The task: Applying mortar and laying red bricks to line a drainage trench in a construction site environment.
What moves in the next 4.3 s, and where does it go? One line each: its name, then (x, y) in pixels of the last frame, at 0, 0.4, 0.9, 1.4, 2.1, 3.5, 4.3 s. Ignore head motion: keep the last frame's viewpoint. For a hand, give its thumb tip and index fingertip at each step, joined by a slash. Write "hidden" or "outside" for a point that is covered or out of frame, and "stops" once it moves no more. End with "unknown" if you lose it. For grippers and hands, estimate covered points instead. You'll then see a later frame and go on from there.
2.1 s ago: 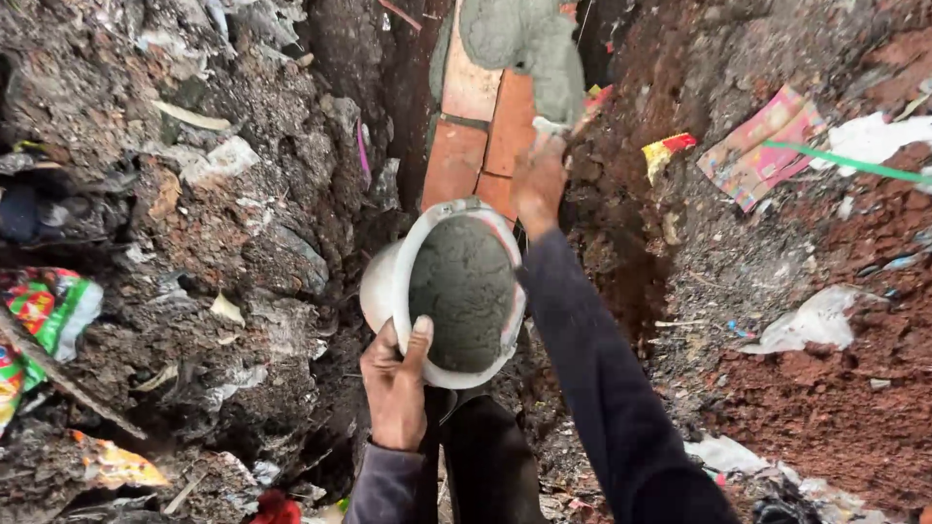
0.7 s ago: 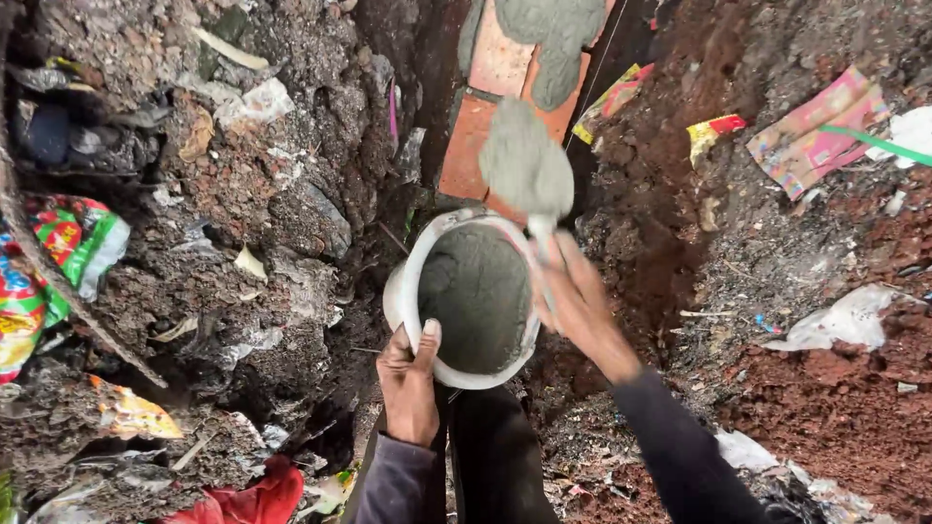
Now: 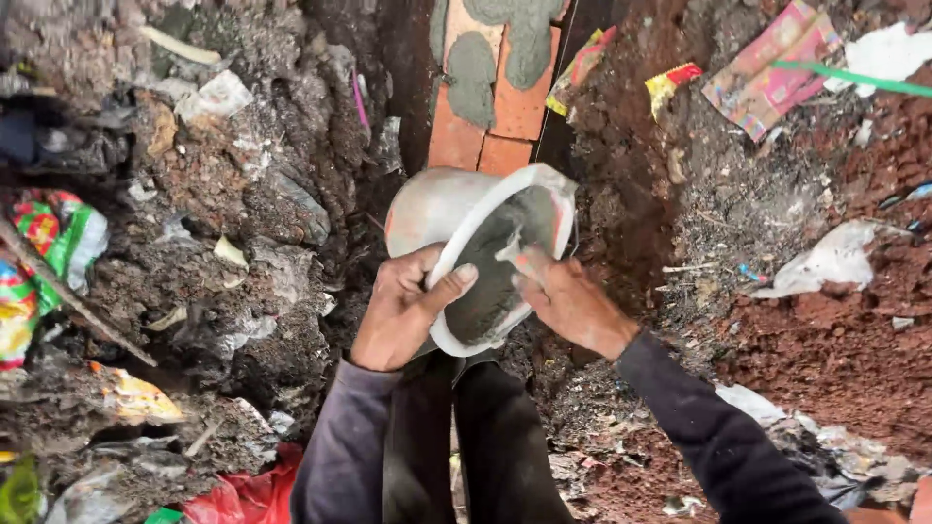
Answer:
white mortar bucket: (478, 255) (470, 228) (455, 270) (478, 214) (463, 216) (457, 189) (475, 205)
masonry trowel: (510, 250) (514, 280) (551, 95) (657, 189) (507, 276) (515, 181) (557, 215)
left hand: (466, 264)/(465, 272) (433, 268)/(436, 281) (436, 298)/(445, 298) (457, 241)/(450, 257) (422, 253)/(431, 254) (417, 228)/(425, 242) (464, 235)/(464, 239)
right hand: (529, 272)/(520, 263) (553, 319)/(536, 329) (538, 164)/(546, 150) (618, 270)/(623, 257) (556, 311)/(543, 330) (561, 218)/(545, 241) (575, 274)/(574, 270)

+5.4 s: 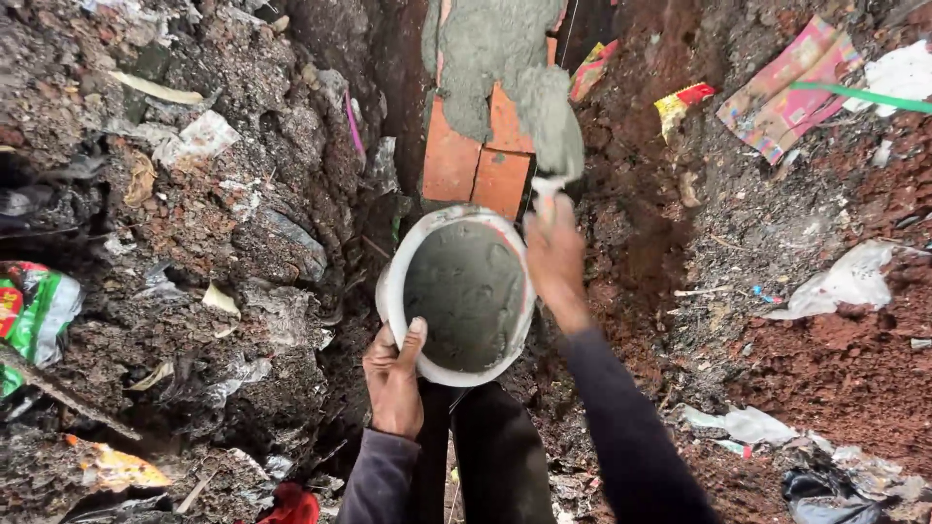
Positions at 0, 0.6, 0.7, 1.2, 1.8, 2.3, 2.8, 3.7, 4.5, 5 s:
white mortar bucket: (457, 295) (482, 298) (510, 320) (509, 324) (455, 314) (491, 376) (571, 506) (456, 384) (447, 371) (549, 477)
masonry trowel: (556, 157) (538, 298) (530, 307) (509, 372) (581, 91) (521, 350) (553, 433) (507, 400) (542, 378) (570, 450)
left hand: (420, 324)/(424, 336) (441, 326)/(444, 326) (463, 335)/(458, 340) (484, 342)/(471, 358) (427, 346)/(427, 360) (442, 400)/(438, 409) outside (414, 432)/(411, 453) (418, 410)/(421, 410) (517, 514)/outside
right hand: (534, 219)/(543, 207) (555, 348)/(552, 326) (546, 351)/(542, 352) (546, 413)/(521, 403) (538, 152)/(554, 143) (534, 411)/(537, 388) (568, 506)/(566, 454) (547, 456)/(511, 442) (557, 433)/(560, 398) (573, 509)/(575, 476)

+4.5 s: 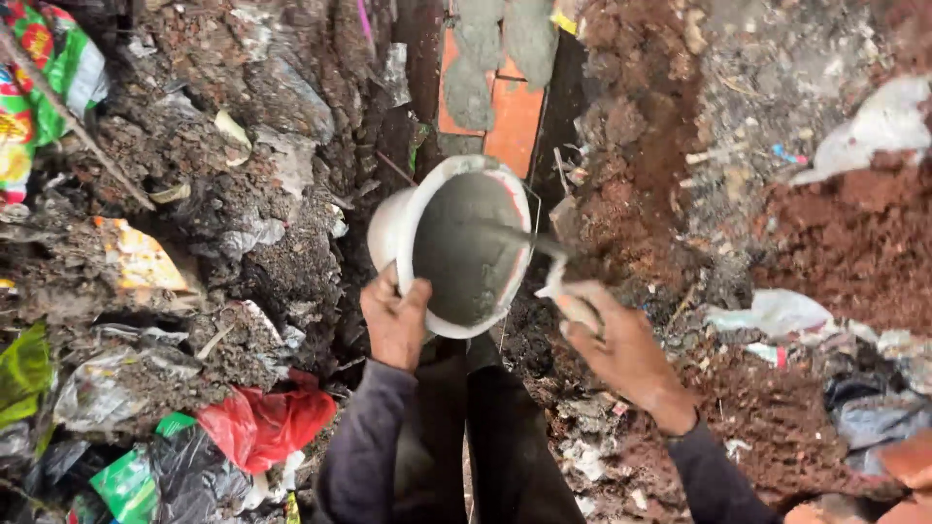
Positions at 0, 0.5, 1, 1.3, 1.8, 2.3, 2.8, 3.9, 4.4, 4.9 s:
white mortar bucket: (451, 246) (544, 295) (552, 308) (479, 274) (441, 286) outside hidden hidden hidden hidden
masonry trowel: (548, 253) (570, 291) (509, 360) (511, 317) (563, 133) outside hidden hidden hidden hidden
left hand: (423, 284)/(426, 284) (511, 329)/(491, 337) (499, 336)/(470, 358) (432, 326)/(422, 355) (422, 335)/(422, 339) outside unknown
right hand: (563, 305)/(567, 276) (575, 355)/(576, 320) (534, 419)/(499, 401) (556, 363)/(521, 372) (536, 169)/(552, 161) outside unknown

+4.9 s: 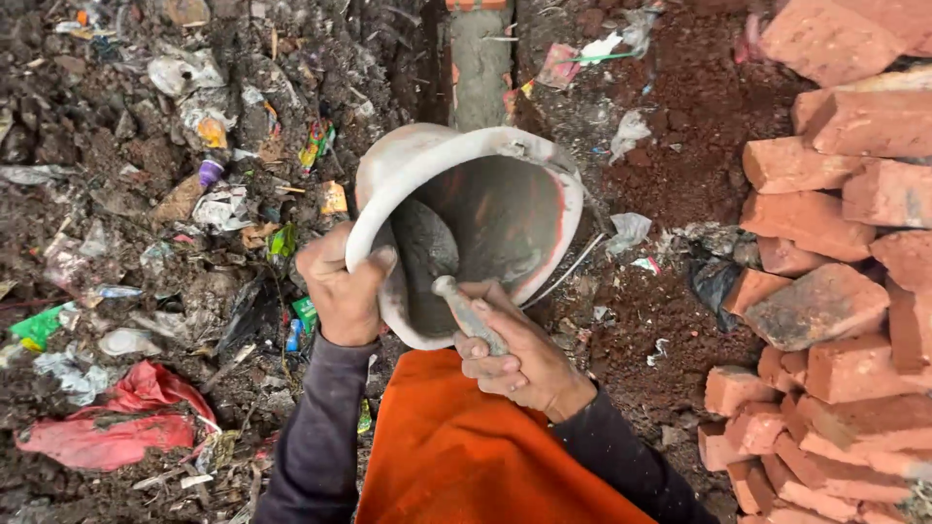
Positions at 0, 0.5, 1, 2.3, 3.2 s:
white mortar bucket: (466, 227) (428, 234) (425, 263) (511, 163) (430, 231)
masonry trowel: (440, 274) (438, 236) (504, 138) (522, 194) (522, 100)
left hand: (398, 258)/(385, 271) (397, 273)/(393, 273) (411, 288)/(406, 285) (473, 196)/(476, 175) (407, 260)/(395, 257)
right hand: (479, 311)/(460, 302) (479, 253)/(453, 249) (486, 170)/(494, 165) (532, 217)/(532, 198) (506, 151)/(512, 139)

